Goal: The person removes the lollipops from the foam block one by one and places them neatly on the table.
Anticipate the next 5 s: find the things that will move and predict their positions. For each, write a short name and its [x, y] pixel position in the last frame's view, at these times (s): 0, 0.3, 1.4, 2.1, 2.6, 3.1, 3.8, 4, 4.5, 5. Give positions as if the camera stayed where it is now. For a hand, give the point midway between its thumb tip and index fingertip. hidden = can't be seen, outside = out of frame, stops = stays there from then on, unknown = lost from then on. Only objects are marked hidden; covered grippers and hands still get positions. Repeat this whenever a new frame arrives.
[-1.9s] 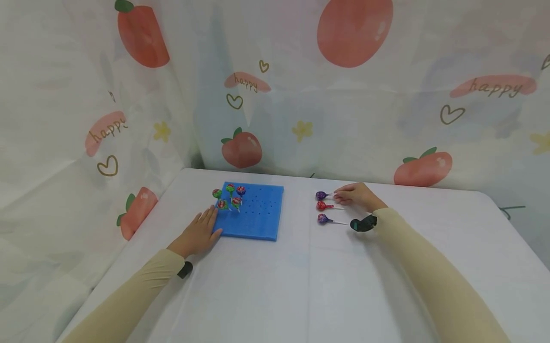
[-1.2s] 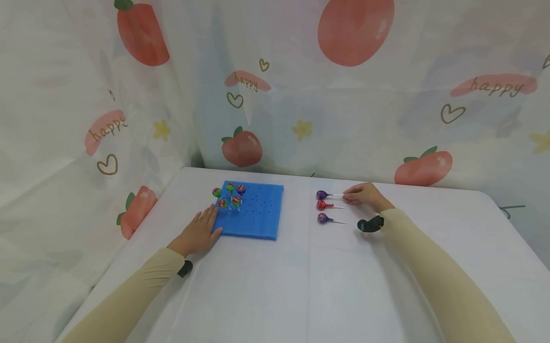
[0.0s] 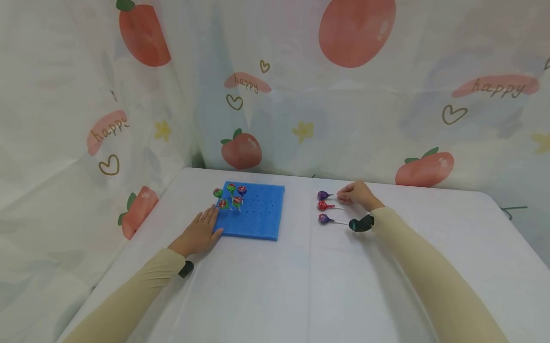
right hand: [347, 195] [346, 197] [347, 200] [348, 200] [350, 201] [351, 200] [356, 196] [354, 191] [324, 183] [286, 190]

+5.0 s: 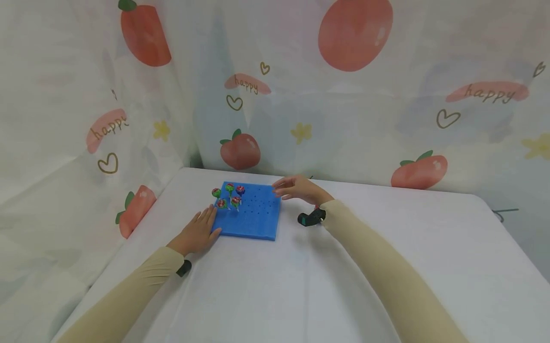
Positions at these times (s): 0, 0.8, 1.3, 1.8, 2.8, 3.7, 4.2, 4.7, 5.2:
green lollipop: [235, 203] [235, 203] [235, 203] [235, 203] [239, 203] [239, 200] [240, 203] [250, 207] [261, 212]
right hand: [285, 191] [257, 205] [250, 205] [247, 206] [248, 205] [247, 204] [250, 207] [262, 212] [275, 218]

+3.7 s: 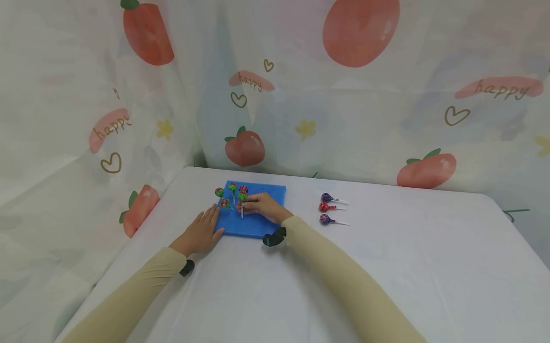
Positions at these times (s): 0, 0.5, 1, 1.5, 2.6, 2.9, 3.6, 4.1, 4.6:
green lollipop: [242, 199] [243, 203] [253, 206] [265, 212] [300, 226] [313, 231] [329, 233] stops
right hand: [251, 203] [254, 207] [265, 212] [279, 218] [316, 229] [327, 230] [343, 228] [344, 228] [352, 228]

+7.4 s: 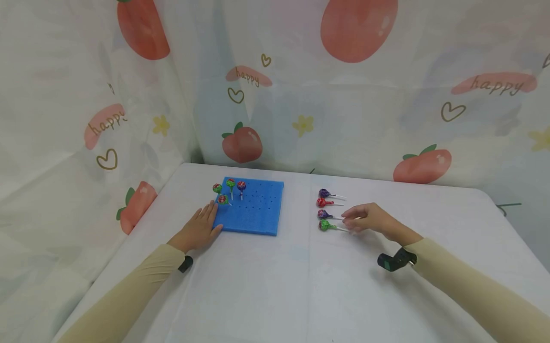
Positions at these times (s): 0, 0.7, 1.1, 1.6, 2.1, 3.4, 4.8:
purple lollipop: [242, 188] [242, 188] [242, 188] [242, 188] [242, 188] [241, 188] [253, 188]
right hand: [352, 219] [322, 195] [288, 183] [268, 184] [257, 187] [250, 193] [261, 193]

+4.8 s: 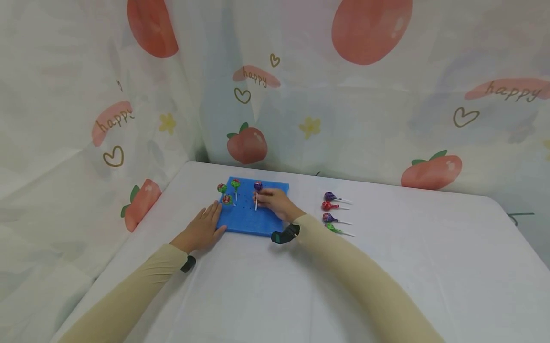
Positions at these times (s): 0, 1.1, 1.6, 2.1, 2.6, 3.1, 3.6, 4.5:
purple lollipop: [258, 189] [279, 208] [298, 211] [320, 209] [342, 213] [360, 216] [368, 225] [370, 235]
right hand: [266, 195] [288, 217] [308, 221] [334, 218] [359, 212] [375, 213] [384, 222] [388, 231]

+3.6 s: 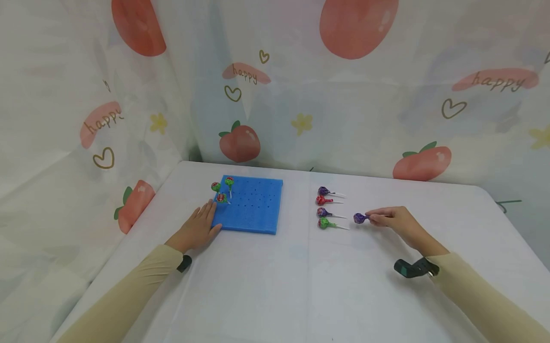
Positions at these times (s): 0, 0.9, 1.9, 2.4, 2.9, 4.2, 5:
purple lollipop: [361, 218] [363, 228] stops
right hand: [377, 215] [381, 224] [394, 226] [394, 218] [375, 204] [295, 184] [257, 195]

